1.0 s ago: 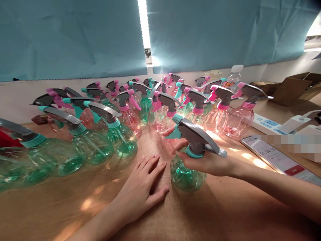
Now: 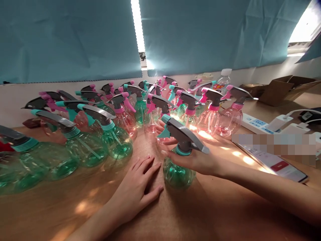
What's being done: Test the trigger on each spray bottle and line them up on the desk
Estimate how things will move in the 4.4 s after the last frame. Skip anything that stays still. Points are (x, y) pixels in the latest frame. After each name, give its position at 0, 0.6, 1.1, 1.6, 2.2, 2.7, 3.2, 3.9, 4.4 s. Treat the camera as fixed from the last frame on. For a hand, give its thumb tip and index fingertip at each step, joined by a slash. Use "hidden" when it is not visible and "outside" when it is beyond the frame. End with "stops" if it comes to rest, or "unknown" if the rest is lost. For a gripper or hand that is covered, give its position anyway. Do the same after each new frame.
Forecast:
green spray bottle: (181, 157) (181, 155) (146, 139) (140, 131) (140, 128) stops
pink spray bottle: (161, 116) (161, 116) (161, 116) (161, 116) (161, 116) (163, 123) (169, 139) (220, 196) (225, 176)
left hand: (160, 185)/(161, 165) (157, 187)/(159, 167) (146, 199)/(150, 180) (146, 200)/(150, 179) (145, 200)/(149, 180) (145, 198)/(149, 178) (148, 196)/(150, 176) (213, 223)/(196, 172) (220, 205)/(201, 159)
right hand: (166, 153)/(163, 147) (181, 168)/(180, 139) (143, 144)/(148, 135) (134, 134)/(139, 126) (156, 130)/(159, 125) (157, 126)/(168, 115) (162, 140)/(171, 133) (212, 215)/(199, 168) (205, 163)/(195, 147)

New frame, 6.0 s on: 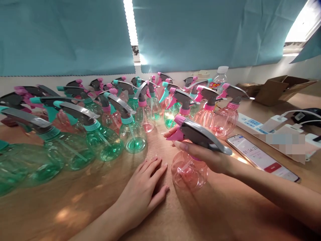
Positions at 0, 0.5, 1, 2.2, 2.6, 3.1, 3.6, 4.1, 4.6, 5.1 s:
right hand: (175, 146)/(169, 139) (175, 145)/(172, 142) (175, 145)/(170, 140) (175, 142)/(170, 138) (174, 145)/(176, 144) (176, 146)/(181, 150) (174, 147)/(170, 137) (174, 148)/(167, 136) (173, 149)/(170, 137) (173, 147)/(164, 131)

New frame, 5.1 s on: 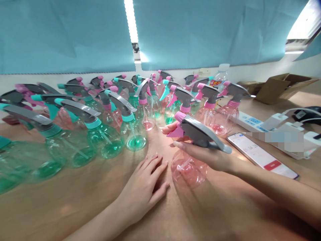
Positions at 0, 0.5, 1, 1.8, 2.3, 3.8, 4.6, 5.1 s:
right hand: (174, 144)/(165, 129) (174, 145)/(167, 130) (175, 144)/(171, 137) (173, 147)/(167, 133) (174, 147)/(166, 133) (175, 145)/(167, 133) (175, 143)/(177, 148) (176, 145)/(176, 142)

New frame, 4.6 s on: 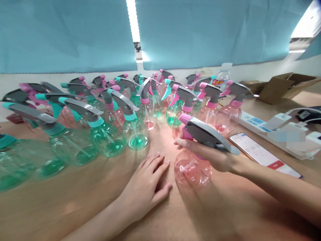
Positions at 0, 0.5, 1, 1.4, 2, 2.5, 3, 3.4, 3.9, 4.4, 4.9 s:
right hand: (177, 142)/(180, 147) (178, 144)/(178, 141) (178, 144)/(172, 129) (177, 145)/(170, 125) (179, 145)/(171, 129) (178, 145)/(170, 124) (178, 144)/(178, 141) (178, 145)/(178, 144) (179, 146)/(168, 132) (176, 154)/(177, 142) (189, 177)/(193, 151)

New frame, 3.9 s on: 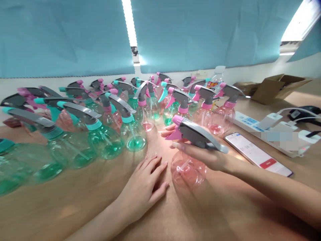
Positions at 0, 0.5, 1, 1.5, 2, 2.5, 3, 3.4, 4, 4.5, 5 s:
pink spray bottle: (191, 155) (188, 154) (186, 157) (170, 141) (158, 128) (157, 124) stops
pink spray bottle: (183, 113) (183, 113) (183, 113) (183, 113) (183, 113) (183, 113) (183, 113) (183, 113) (180, 117) (183, 121) (192, 173)
left hand: (165, 182)/(167, 165) (166, 180)/(168, 165) (163, 185)/(165, 169) (145, 189)/(147, 174) (143, 190)/(147, 174) (143, 190)/(147, 174) (143, 189)/(147, 174) (153, 177)/(158, 165) (168, 159)/(171, 147) (168, 163)/(171, 155) (192, 203)/(175, 155)
right hand: (173, 147)/(163, 134) (171, 155)/(173, 144) (184, 177)/(188, 151) unknown

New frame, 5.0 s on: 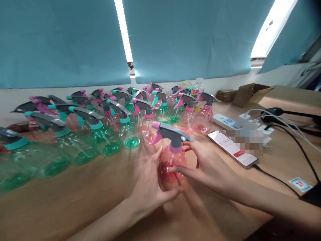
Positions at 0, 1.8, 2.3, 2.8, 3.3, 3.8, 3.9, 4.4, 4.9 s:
pink spray bottle: (174, 157) (166, 142) (165, 142) (165, 142) (165, 142) stops
left hand: (177, 184)/(163, 147) (156, 177)/(156, 156) stops
right hand: (174, 167)/(176, 146) (161, 137)/(156, 132) unknown

